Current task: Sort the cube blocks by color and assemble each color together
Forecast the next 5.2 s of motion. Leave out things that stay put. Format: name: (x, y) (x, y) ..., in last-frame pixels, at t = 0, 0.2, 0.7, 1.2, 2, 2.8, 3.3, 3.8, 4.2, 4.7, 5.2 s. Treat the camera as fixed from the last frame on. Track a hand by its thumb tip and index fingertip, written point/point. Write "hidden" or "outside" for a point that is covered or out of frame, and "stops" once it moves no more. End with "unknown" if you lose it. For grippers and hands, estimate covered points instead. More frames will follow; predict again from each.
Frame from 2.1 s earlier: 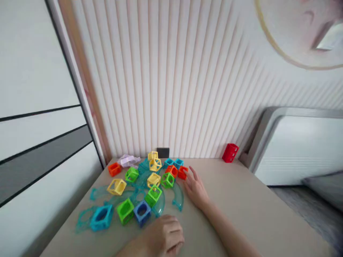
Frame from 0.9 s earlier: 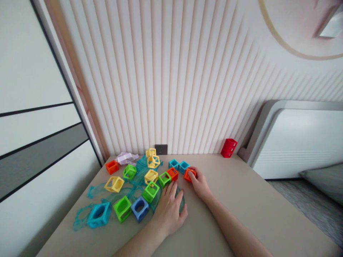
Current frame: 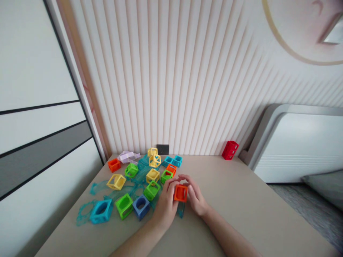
orange cube block: (171, 170) (171, 170) (175, 171) (178, 171) (185, 169) (191, 168) (191, 170) (191, 171) (191, 172) (189, 174) (194, 170)
left hand: (173, 195)/(181, 185) (174, 195)/(180, 190) (173, 196)/(180, 189) (173, 198)/(180, 193) (173, 200)/(179, 190) (173, 200)/(179, 191) (172, 196)/(178, 187) (171, 195)/(177, 188) (172, 195)/(178, 185) stops
right hand: (188, 184)/(178, 177) (183, 176)/(177, 169) (176, 178)/(171, 170) (178, 176)/(175, 170) (187, 168)/(184, 166) (194, 165)/(192, 163) (194, 166)/(191, 164) (196, 165)/(192, 166) (198, 165)/(193, 168) (194, 166)/(189, 170) (201, 164)/(195, 167)

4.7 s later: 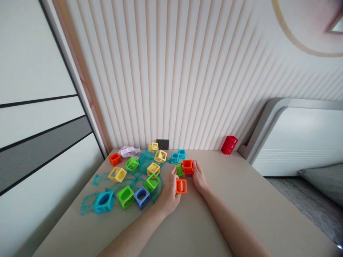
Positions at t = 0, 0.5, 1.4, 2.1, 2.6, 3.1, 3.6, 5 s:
orange cube block: (181, 186) (180, 185) (177, 196) (174, 196) (176, 186) (173, 185) (175, 186) (177, 179)
orange cube block: (188, 167) (193, 163) (183, 182) (181, 181) (176, 171) (175, 173) (175, 173) (183, 170)
left hand: (176, 186)/(180, 178) (175, 186)/(180, 177) (181, 190)/(181, 179) (181, 188)/(178, 176) (176, 189)/(170, 168) (174, 183)/(169, 168) (173, 180)/(171, 169) (119, 155)/(113, 154)
right hand: (193, 160)/(188, 164) (199, 158)/(194, 161) (188, 173)/(180, 173) (192, 179)/(182, 174) (184, 178)/(182, 165) (179, 185)/(180, 168) (180, 182)/(175, 173) (185, 178)/(178, 174)

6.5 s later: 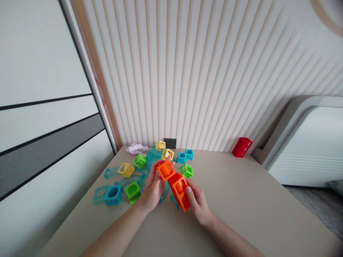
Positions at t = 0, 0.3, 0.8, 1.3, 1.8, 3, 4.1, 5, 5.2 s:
orange cube block: (184, 200) (182, 201) (173, 199) (175, 207) (176, 205) (174, 205) (173, 202) (179, 189) (179, 189)
orange cube block: (178, 186) (177, 186) (173, 185) (177, 193) (177, 192) (175, 190) (173, 187) (180, 175) (180, 174)
orange cube block: (166, 170) (170, 173) (173, 170) (179, 177) (180, 176) (178, 174) (174, 171) (182, 160) (181, 159)
left hand: (160, 169)/(163, 162) (163, 172)/(164, 160) (170, 178)/(172, 167) (175, 186)/(177, 173) (175, 185)/(178, 173) (172, 183)/(172, 168) (168, 179)/(168, 166) (176, 181)/(174, 169) (177, 182)/(178, 172)
right hand: (187, 187)/(178, 179) (185, 188)/(176, 179) (183, 187)/(179, 173) (182, 185)/(179, 182) (181, 186)/(178, 182) (181, 187)/(179, 180) (180, 187)/(177, 178) (186, 184)/(184, 172) (186, 183)/(184, 172)

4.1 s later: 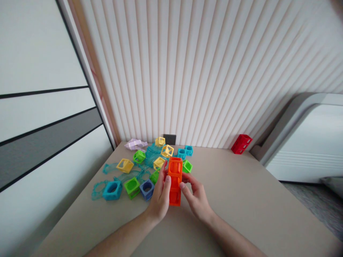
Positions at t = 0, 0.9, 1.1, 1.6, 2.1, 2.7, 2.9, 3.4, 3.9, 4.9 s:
orange cube block: (175, 198) (181, 185) (180, 185) (182, 187) (177, 178) (196, 162) (226, 151) (251, 162) stops
orange cube block: (175, 183) (182, 171) (181, 170) (184, 174) (181, 171) (201, 157) (231, 147) (255, 157) stops
orange cube block: (175, 167) (183, 156) (182, 155) (185, 159) (187, 161) (207, 150) (238, 142) (259, 151) stops
left hand: (168, 175)/(168, 162) (177, 177)/(174, 165) (178, 178)/(179, 168) (179, 181)/(181, 170) (179, 181)/(174, 167) (179, 186)/(180, 176) (182, 191)/(186, 192) (186, 199)/(191, 201) (187, 198)/(192, 201) (185, 203)/(194, 203)
right hand: (181, 183)/(177, 174) (186, 180)/(184, 168) (186, 179)/(184, 168) (188, 181)/(183, 173) (183, 183)/(185, 168) (195, 167)/(202, 158) (223, 156)/(232, 151) (247, 162)/(252, 162) (245, 162)/(252, 160) (204, 161)/(200, 154)

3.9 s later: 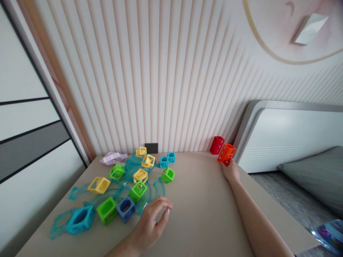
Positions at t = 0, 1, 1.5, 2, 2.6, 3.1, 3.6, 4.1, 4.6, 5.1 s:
green cube block: (138, 191) (138, 191) (138, 191) (138, 191) (138, 191) (138, 191) (138, 191) (137, 192) (137, 193) (141, 184)
left hand: (168, 209)/(173, 211) (165, 214)/(174, 212) (141, 185)/(143, 175) (140, 187)/(141, 169) (145, 185)/(142, 171) (113, 209)/(111, 192) (104, 213)/(109, 195) (104, 213)/(110, 196) (127, 209)/(132, 193) (124, 213)/(133, 194)
right hand: (221, 161)/(226, 159) (184, 166)/(180, 160) (140, 180)/(137, 173) (147, 171)/(145, 171) (147, 172)/(146, 170) (141, 194)/(132, 183) (138, 204)/(129, 190) (138, 198)/(128, 191) (139, 199)/(128, 191) (144, 185)/(135, 176)

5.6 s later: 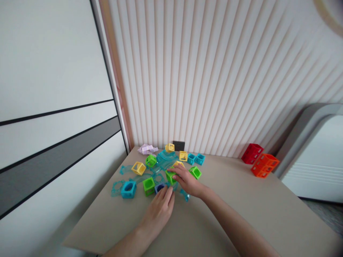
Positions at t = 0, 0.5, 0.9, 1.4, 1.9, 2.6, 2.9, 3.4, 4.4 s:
green cube block: (171, 176) (174, 169) (187, 168) (204, 171) (188, 181) (193, 190) (190, 184) (181, 177) (198, 198)
green cube block: (196, 173) (196, 173) (196, 173) (196, 173) (196, 173) (201, 170) (206, 171) (204, 181) (196, 183)
left hand: (164, 199)/(173, 193) (168, 196)/(176, 191) (169, 197)/(174, 194) (183, 192)/(185, 179) (191, 182)/(189, 175) (197, 192)/(193, 185) (193, 188)/(190, 179) (173, 170)/(183, 173) (191, 189)/(201, 193)
right hand: (173, 176)/(167, 171) (177, 167)/(172, 164) (191, 164)/(186, 162) (210, 171)/(207, 166) (197, 183)/(199, 167) (201, 169)/(201, 163) (210, 171)/(207, 164) (208, 177)/(201, 174) (195, 180)/(192, 175)

